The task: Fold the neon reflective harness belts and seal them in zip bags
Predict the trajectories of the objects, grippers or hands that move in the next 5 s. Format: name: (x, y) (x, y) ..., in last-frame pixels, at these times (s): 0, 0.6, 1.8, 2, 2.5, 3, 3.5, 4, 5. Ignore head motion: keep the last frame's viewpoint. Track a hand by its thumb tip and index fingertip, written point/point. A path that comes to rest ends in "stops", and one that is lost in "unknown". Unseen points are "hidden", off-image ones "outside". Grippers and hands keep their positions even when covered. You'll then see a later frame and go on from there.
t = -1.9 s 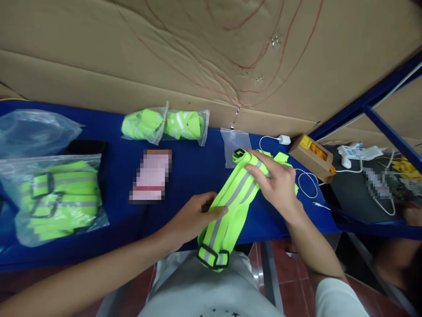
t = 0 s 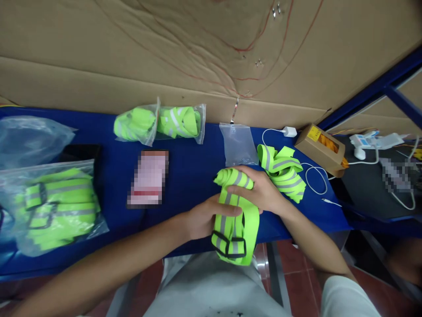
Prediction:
neon reflective harness belt: (235, 211) (236, 197) (256, 180) (258, 162) (231, 177) (234, 184) (228, 175) (223, 175) (212, 175)
left hand: (244, 216)/(252, 206) (249, 230)/(254, 221) (232, 185)/(228, 189) (211, 171)/(211, 173) (240, 199)/(231, 165) (238, 210)/(237, 171) (234, 200)/(227, 166) unknown
right hand: (228, 189)/(226, 170) (236, 169)/(229, 177) (267, 157)/(254, 166) (268, 153)/(267, 152) (235, 184)/(235, 170) (248, 177)/(238, 163) (252, 168)/(244, 159) (217, 163)/(217, 159) (233, 175)/(232, 171)

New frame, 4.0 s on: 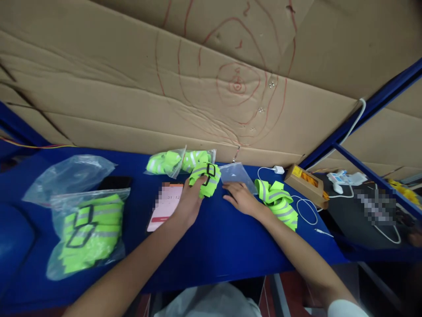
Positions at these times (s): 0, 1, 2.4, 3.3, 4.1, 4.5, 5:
neon reflective harness belt: (231, 200) (223, 200) (217, 198) (217, 190) (216, 192) (215, 190) (220, 193)
clear zip bag: (236, 175) (242, 179) (231, 178) (229, 175) (226, 171) (229, 170) (238, 172)
right hand: (224, 192)/(223, 190) (237, 203)/(236, 199) (236, 191)/(238, 194) (231, 197)/(235, 196) (235, 198)/(234, 197) (232, 198)/(237, 194) (237, 197)/(239, 197)

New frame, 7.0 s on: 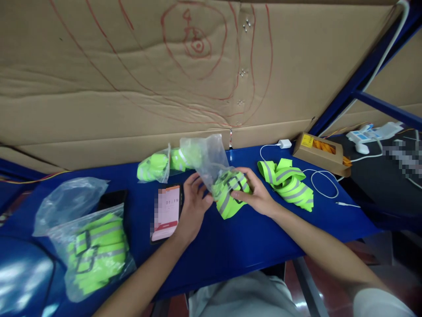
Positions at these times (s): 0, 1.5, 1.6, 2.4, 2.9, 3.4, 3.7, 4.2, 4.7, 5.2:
neon reflective harness belt: (230, 192) (213, 189) (214, 189) (211, 186) (211, 181) (211, 183) (210, 187) (221, 213) (217, 229) (216, 221)
clear zip bag: (208, 160) (193, 173) (194, 173) (198, 177) (209, 179) (210, 184) (210, 187) (221, 208) (219, 219) (217, 210)
left hand: (211, 195)/(206, 178) (207, 186)/(214, 177) (210, 187)/(216, 178) (227, 197)/(226, 188) (225, 196)/(228, 197) (223, 197)/(226, 206) (222, 208)/(221, 202) (218, 196)/(225, 195) (217, 192)/(225, 204) (209, 185)/(222, 191)
right hand: (230, 195)/(232, 174) (223, 191)/(216, 194) (224, 190)/(217, 194) (221, 191)/(220, 188) (218, 209)/(211, 207) (227, 198)/(219, 183) (224, 198)/(224, 195) (243, 215)/(236, 209) (244, 216)/(244, 212) (238, 193)/(237, 179)

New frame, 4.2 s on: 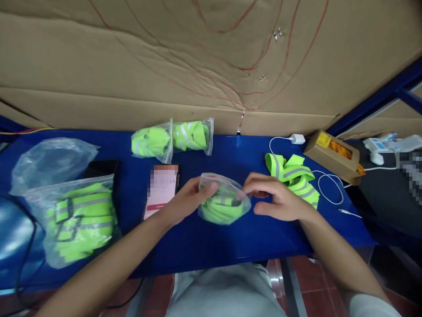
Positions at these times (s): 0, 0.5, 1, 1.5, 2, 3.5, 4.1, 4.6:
neon reflective harness belt: (222, 204) (215, 218) (212, 211) (208, 212) (206, 213) (207, 233) (208, 236) (209, 240)
clear zip bag: (223, 199) (219, 207) (214, 200) (210, 201) (209, 201) (208, 226) (210, 230) (212, 233)
left hand: (221, 186)/(228, 185) (220, 180)/(226, 194) (213, 171)/(224, 180) (209, 169)/(216, 173) (205, 166)/(210, 170) (225, 188)/(222, 190) (229, 194)/(227, 197) (230, 199)/(230, 201)
right hand: (248, 212)/(240, 203) (247, 211)/(247, 206) (242, 185)/(242, 170) (240, 182)/(241, 183) (242, 183)/(246, 187) (230, 195)/(232, 198) (230, 199)/(232, 201) (231, 201)/(233, 204)

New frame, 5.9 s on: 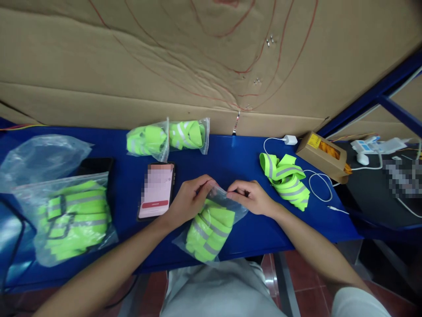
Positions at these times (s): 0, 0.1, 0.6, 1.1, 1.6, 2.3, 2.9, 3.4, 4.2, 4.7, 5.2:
neon reflective harness belt: (210, 231) (210, 228) (224, 179) (229, 137) stops
clear zip bag: (211, 224) (211, 221) (227, 175) (233, 138) stops
neon reflective harness belt: (286, 179) (286, 179) (286, 179) (286, 179) (286, 179) (275, 171) (282, 176) (242, 200) (244, 239) (242, 245) (246, 231)
clear zip bag: (44, 159) (44, 159) (44, 159) (44, 159) (50, 159) (214, 153) (212, 161) stops
left hand: (214, 181)/(216, 190) (214, 180)/(217, 186) (223, 193)/(216, 163) (218, 140)/(223, 121) (78, 127)/(37, 119) (213, 153)/(226, 133) (240, 240)/(250, 203) (247, 229)/(233, 197) (232, 260)/(240, 230) (216, 219)/(224, 227) (203, 210)/(205, 222)
right hand: (227, 195)/(228, 196) (228, 192)/(229, 193) (252, 163)/(248, 167) (254, 167)/(252, 157) (256, 164)/(252, 160) (273, 192)/(285, 170) (297, 192)/(298, 177) (265, 220)/(261, 198) (233, 289)/(231, 217) (242, 243)/(232, 225) (254, 240)/(248, 219)

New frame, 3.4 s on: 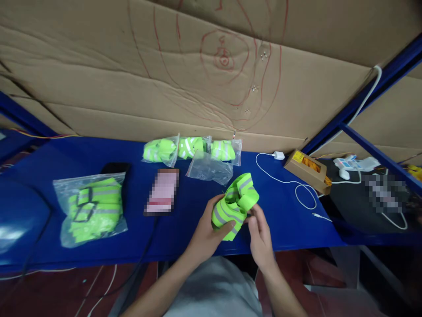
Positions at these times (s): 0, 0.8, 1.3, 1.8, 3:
neon reflective harness belt: (235, 205) (235, 239) (233, 244) (237, 232) (251, 215)
left hand: (236, 221)/(225, 197) (221, 242)/(230, 223) (211, 211)/(217, 221) (200, 206)/(201, 217) (209, 197)/(216, 214)
right hand: (251, 216)/(250, 200) (221, 270)/(223, 212) (230, 231)/(223, 219) (240, 228)/(237, 215) (243, 219)/(240, 196)

